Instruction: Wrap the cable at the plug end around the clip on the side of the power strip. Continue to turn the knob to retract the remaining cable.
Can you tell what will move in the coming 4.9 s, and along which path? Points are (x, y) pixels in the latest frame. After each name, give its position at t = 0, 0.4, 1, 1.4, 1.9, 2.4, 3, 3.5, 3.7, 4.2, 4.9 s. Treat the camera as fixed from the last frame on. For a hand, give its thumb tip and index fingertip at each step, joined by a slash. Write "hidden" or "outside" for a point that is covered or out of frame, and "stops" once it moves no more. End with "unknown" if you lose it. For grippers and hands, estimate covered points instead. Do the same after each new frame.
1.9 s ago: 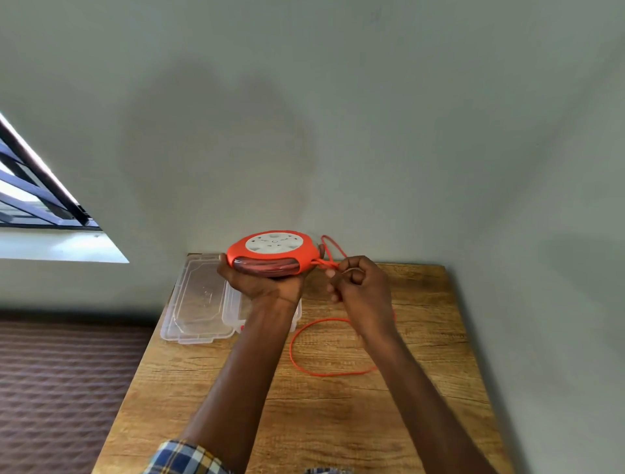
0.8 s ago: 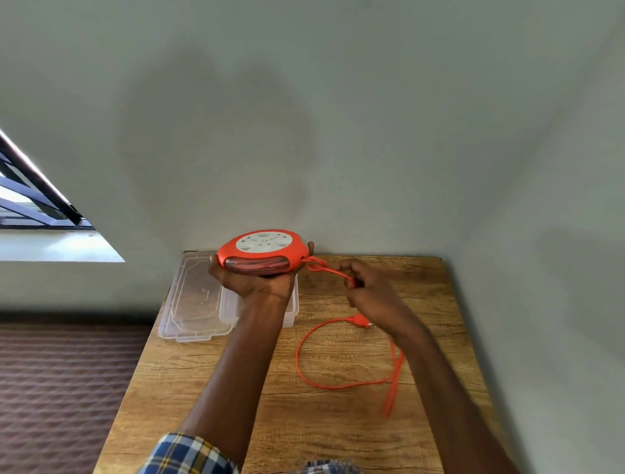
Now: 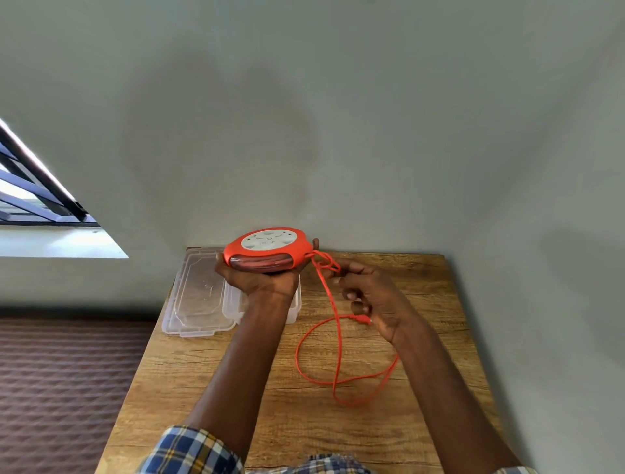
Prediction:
orange and white power strip reel: (268, 248) (274, 249) (280, 248) (286, 250) (276, 250) (267, 250) (256, 229) (266, 246) (286, 254) (306, 258) (317, 259)
left hand: (226, 247)/(268, 221) (234, 245)/(271, 221) (242, 240)/(279, 220) (249, 239)/(284, 220) (238, 242)/(274, 222) (236, 240)/(280, 224) (212, 228)/(255, 205) (228, 221)/(277, 216) (251, 214)/(298, 220) (288, 205)/(327, 230) (298, 207)/(334, 231)
right hand: (334, 284)/(324, 267) (325, 267)/(321, 257) (330, 273)/(331, 249) (337, 270)/(336, 256) (346, 261)/(319, 270) (398, 273)/(391, 283) (349, 261)/(341, 258) (360, 310)/(355, 258) (347, 248)/(336, 230) (312, 281)/(303, 237) (332, 264)/(321, 241)

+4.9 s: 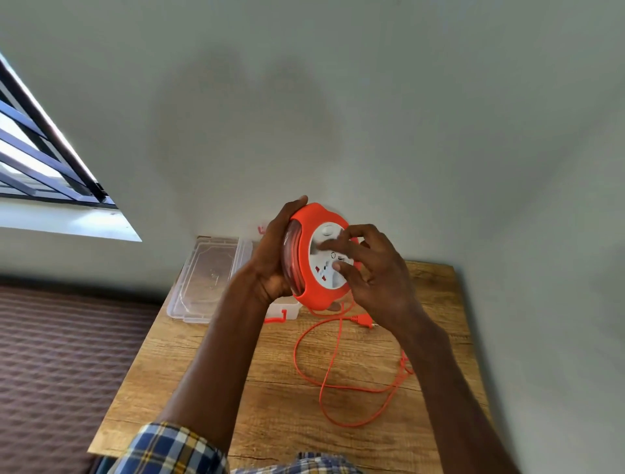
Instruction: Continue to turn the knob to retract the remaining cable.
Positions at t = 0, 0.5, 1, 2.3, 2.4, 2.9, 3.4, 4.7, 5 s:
orange and white power strip reel: (321, 256) (325, 252) (319, 256) (332, 252) (327, 252) (330, 256) (325, 255) (334, 251) (322, 242)
left hand: (308, 203)/(342, 230) (313, 203)/(343, 227) (306, 204)/(339, 231) (314, 200)/(346, 223) (312, 199)/(344, 225) (321, 203)/(349, 230) (311, 203)/(345, 228) (319, 200)/(349, 225) (299, 191)/(337, 209)
right hand: (336, 263)/(328, 238) (322, 253)/(342, 228) (338, 277)/(318, 251) (342, 255)/(347, 227) (345, 267)/(332, 237) (326, 269)/(344, 229) (356, 275)/(327, 263) (333, 243)/(357, 225) (358, 246)/(358, 237)

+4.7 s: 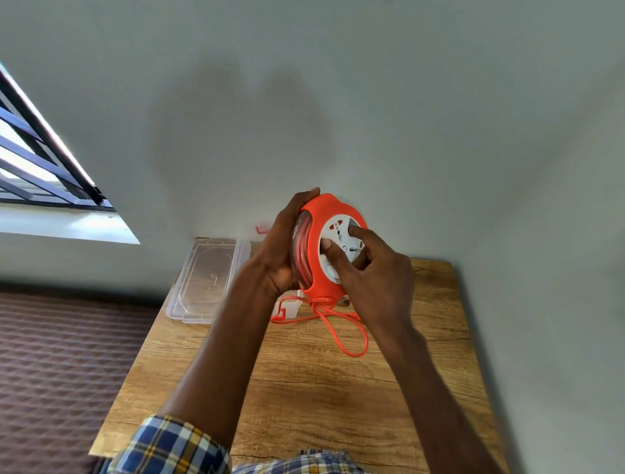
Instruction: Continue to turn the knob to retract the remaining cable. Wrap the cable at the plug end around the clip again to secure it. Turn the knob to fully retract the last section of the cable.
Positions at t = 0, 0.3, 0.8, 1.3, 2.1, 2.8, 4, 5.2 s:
orange and white power strip reel: (331, 247) (320, 239) (284, 243) (266, 236) (278, 245) (291, 246) (275, 230) (326, 258)
left hand: (316, 197)/(346, 222) (296, 189)/(334, 206) (242, 242)/(280, 219) (226, 234)/(270, 210) (238, 239)/(279, 217) (254, 231)/(289, 218) (241, 216)/(289, 201) (312, 210)/(342, 233)
right hand: (330, 240)/(354, 221) (355, 242)/(355, 233) (321, 248)/(334, 244) (369, 281)/(354, 272) (351, 297)/(340, 242) (344, 266)/(339, 260) (370, 249)/(371, 256) (324, 252)/(341, 233)

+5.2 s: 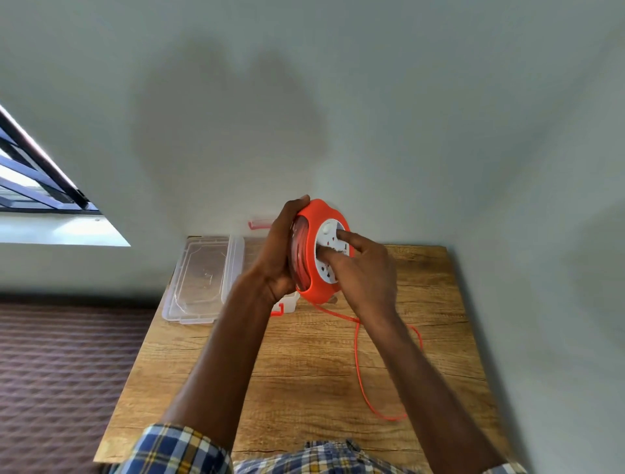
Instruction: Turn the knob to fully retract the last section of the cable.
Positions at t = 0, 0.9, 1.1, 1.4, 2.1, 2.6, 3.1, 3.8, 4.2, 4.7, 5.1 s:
orange and white power strip reel: (321, 251) (321, 253) (324, 250) (325, 247) (320, 255) (316, 249) (323, 251) (323, 247) (325, 246) (321, 241) (330, 241)
left hand: (304, 203)/(336, 225) (304, 204)/(336, 225) (308, 201)/(339, 222) (298, 199)/(337, 217) (303, 206)/(335, 226) (298, 200)/(337, 223) (311, 199)/(342, 222) (303, 196)/(341, 216) (306, 194)/(341, 214) (295, 193)/(337, 209) (301, 193)/(340, 207)
right hand: (319, 246)/(336, 225) (322, 272)/(330, 226) (318, 247)/(342, 224) (328, 233)/(349, 222) (318, 274)/(330, 222) (335, 266)/(324, 233) (314, 264)/(338, 214) (347, 256)/(337, 221) (327, 267)/(331, 221) (316, 253)/(337, 212) (326, 248)/(350, 210)

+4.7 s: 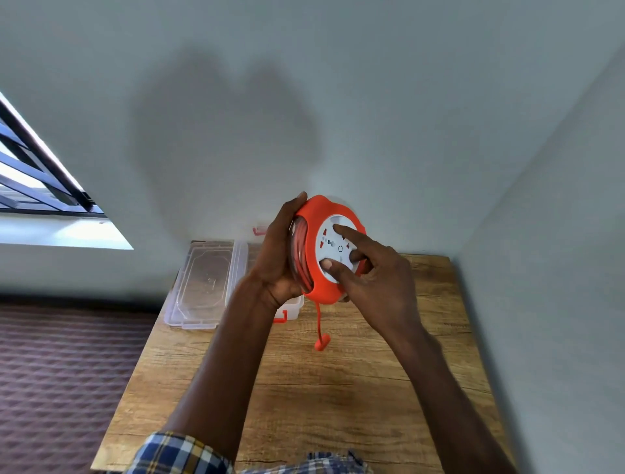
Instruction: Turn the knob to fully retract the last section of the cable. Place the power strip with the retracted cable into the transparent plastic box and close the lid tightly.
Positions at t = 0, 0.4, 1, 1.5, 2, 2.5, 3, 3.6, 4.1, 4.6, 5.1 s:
orange and white power strip reel: (329, 248) (338, 249) (335, 253) (338, 258) (340, 255) (338, 257) (334, 263) (283, 240) (253, 252) (259, 268) (266, 272)
left hand: (304, 201)/(345, 217) (310, 201)/(348, 215) (312, 203)/(348, 224) (320, 208)/(353, 228) (318, 207)/(354, 224) (322, 208)/(354, 230) (315, 215)/(346, 238) (239, 233)/(271, 213) (216, 245)/(235, 228) (235, 266)/(225, 257) (255, 269)/(236, 262)
right hand: (324, 260)/(345, 220) (334, 256)/(358, 218) (352, 265)/(348, 230) (336, 280)/(339, 237) (332, 260)/(355, 225) (340, 248)/(356, 232) (343, 280)/(334, 248) (344, 252)/(351, 256) (279, 259)/(277, 263) (273, 260)/(271, 237) (270, 258)/(267, 245)

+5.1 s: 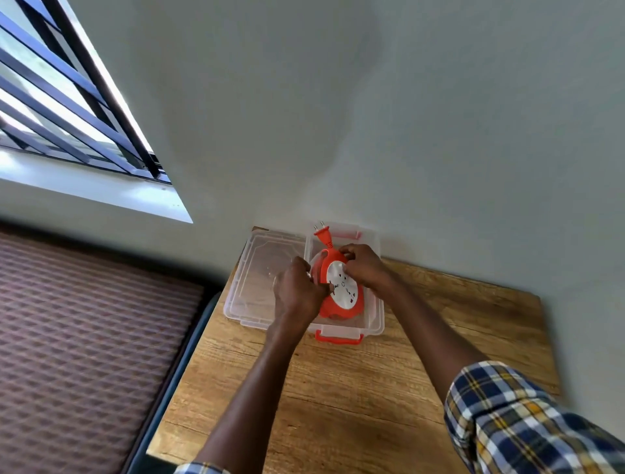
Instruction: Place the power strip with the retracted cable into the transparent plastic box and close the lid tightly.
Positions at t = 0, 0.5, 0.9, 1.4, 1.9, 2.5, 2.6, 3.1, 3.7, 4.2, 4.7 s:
orange and white power strip reel: (338, 284) (343, 290) (342, 292) (378, 322) (393, 356) (387, 356) stops
clear plastic box with red latches: (344, 283) (344, 283) (348, 289) (391, 323) (411, 364) stops
clear plastic lid: (266, 279) (266, 279) (266, 279) (266, 279) (266, 279) (266, 279) (266, 279) (269, 277) (314, 255) (346, 318) (358, 325)
left hand: (332, 284)/(310, 270) (329, 295)/(315, 269) (319, 309)/(309, 317) (341, 312)/(340, 296) (352, 321)/(356, 313) (299, 303)/(300, 292) (278, 301)/(276, 288) (238, 301)/(225, 289) (269, 270)/(270, 261) (351, 356)/(348, 344) (311, 329)/(302, 308)
right hand: (343, 268)/(339, 250) (343, 275)/(342, 262) (353, 260)/(352, 226) (448, 313)/(449, 307) (465, 379)/(476, 383) (397, 327)/(402, 314) (365, 312)/(361, 301) (273, 288)/(291, 275) (396, 237)/(347, 250) (412, 318)/(407, 316) (414, 325)/(422, 317)

